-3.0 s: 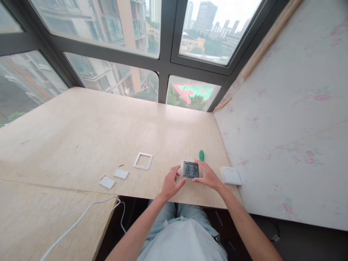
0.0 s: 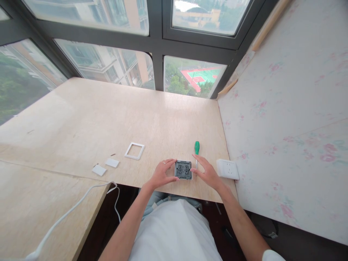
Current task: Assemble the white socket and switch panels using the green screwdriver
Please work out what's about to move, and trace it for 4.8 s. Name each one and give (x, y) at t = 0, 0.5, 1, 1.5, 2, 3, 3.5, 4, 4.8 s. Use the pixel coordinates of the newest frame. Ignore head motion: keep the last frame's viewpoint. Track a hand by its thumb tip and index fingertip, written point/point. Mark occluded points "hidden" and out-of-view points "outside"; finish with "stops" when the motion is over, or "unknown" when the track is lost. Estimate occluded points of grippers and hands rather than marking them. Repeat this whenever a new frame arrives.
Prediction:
small metal screw: (113, 155) (113, 155) (116, 153) (120, 152) (169, 160) (192, 167) (191, 170) stops
left hand: (180, 180)/(177, 159) (152, 164)/(152, 155) (111, 155)/(113, 155) (118, 152)/(118, 152) (168, 162)/(168, 157) (190, 168)/(193, 170) (190, 170)/(192, 172) (191, 175)/(194, 170) (184, 180)/(182, 161)
right hand: (192, 169)/(192, 154) (200, 168)/(198, 164) (202, 173)/(201, 171) (202, 172)/(201, 170) (204, 171)/(202, 169) (203, 172)/(200, 170) (203, 172)/(200, 171) (203, 172)/(199, 171) (193, 174)/(188, 170)

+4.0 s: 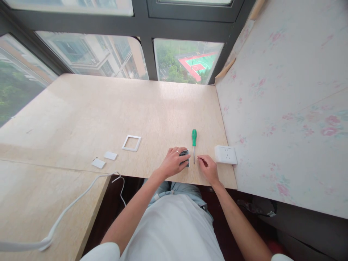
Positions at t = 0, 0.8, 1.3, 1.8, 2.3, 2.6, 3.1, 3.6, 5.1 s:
left hand: (187, 162)/(191, 157) (181, 168)/(179, 149) stops
right hand: (200, 159)/(197, 158) (190, 162)/(185, 158) (187, 159)/(184, 157) (188, 163)/(184, 157) (189, 165)/(185, 158) (188, 164)/(186, 157) (192, 157)/(191, 150) (192, 138)/(193, 135) (197, 152)/(199, 142)

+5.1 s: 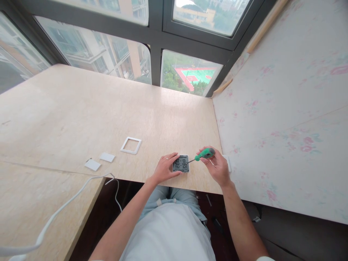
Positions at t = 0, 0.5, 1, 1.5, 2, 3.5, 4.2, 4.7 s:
right hand: (202, 159)/(203, 149) (195, 164)/(201, 154) (195, 163)/(200, 154) (203, 162)/(201, 154) (201, 162)/(199, 151) (202, 160)/(201, 151) (198, 159)/(200, 153) (198, 158)/(200, 153)

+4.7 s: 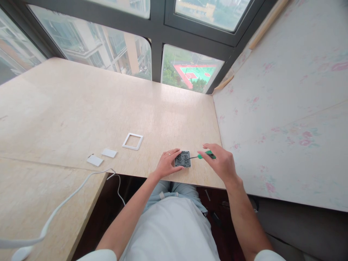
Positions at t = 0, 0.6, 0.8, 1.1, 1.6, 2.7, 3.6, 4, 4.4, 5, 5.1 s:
green screwdriver: (201, 156) (201, 156) (200, 155) (199, 155) (200, 157) (200, 152) (203, 154) (203, 155) (209, 155) (201, 149) (199, 148)
right hand: (201, 153)/(202, 147) (201, 151)/(202, 145) (200, 152)/(201, 145) (204, 155)/(198, 143) (204, 157)/(200, 146) (204, 150)/(204, 143) (208, 155)/(204, 142) (201, 151)/(210, 154) (213, 147)/(218, 150) (206, 154)/(210, 154) (204, 154)/(207, 154)

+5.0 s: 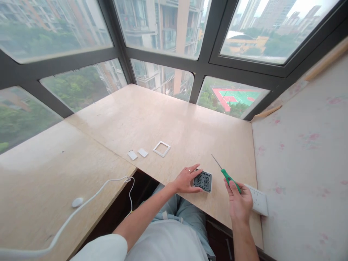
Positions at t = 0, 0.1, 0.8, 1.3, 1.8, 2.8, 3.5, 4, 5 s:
small metal screw: (130, 152) (130, 152) (130, 151) (130, 150) (129, 149) (186, 160) (200, 170) (200, 176) (198, 175)
left hand: (202, 193)/(203, 170) (201, 190)/(200, 168) (129, 150)/(131, 148) (130, 151)/(132, 152) (129, 150)/(130, 148) (185, 161)/(186, 160) (196, 172)/(199, 173) (197, 175)/(202, 179) (196, 175)/(198, 176)
right hand: (232, 182)/(237, 184) (228, 182)/(234, 184) (223, 185)/(227, 182) (222, 186)/(226, 183) (222, 186)/(225, 183) (224, 185)/(225, 181) stops

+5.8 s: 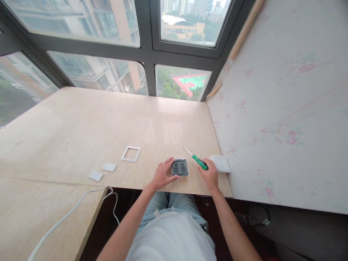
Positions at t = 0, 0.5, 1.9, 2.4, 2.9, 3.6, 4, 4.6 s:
green screwdriver: (196, 158) (199, 155) (181, 164) (181, 165) (183, 165) (171, 165) (177, 163) (175, 164)
right hand: (199, 164)/(201, 160) (204, 159)/(210, 152) (183, 167)/(183, 158) (183, 168)/(184, 159) (185, 167)/(187, 158) (174, 165)/(166, 154) (176, 163)/(170, 153) (176, 162)/(170, 152)

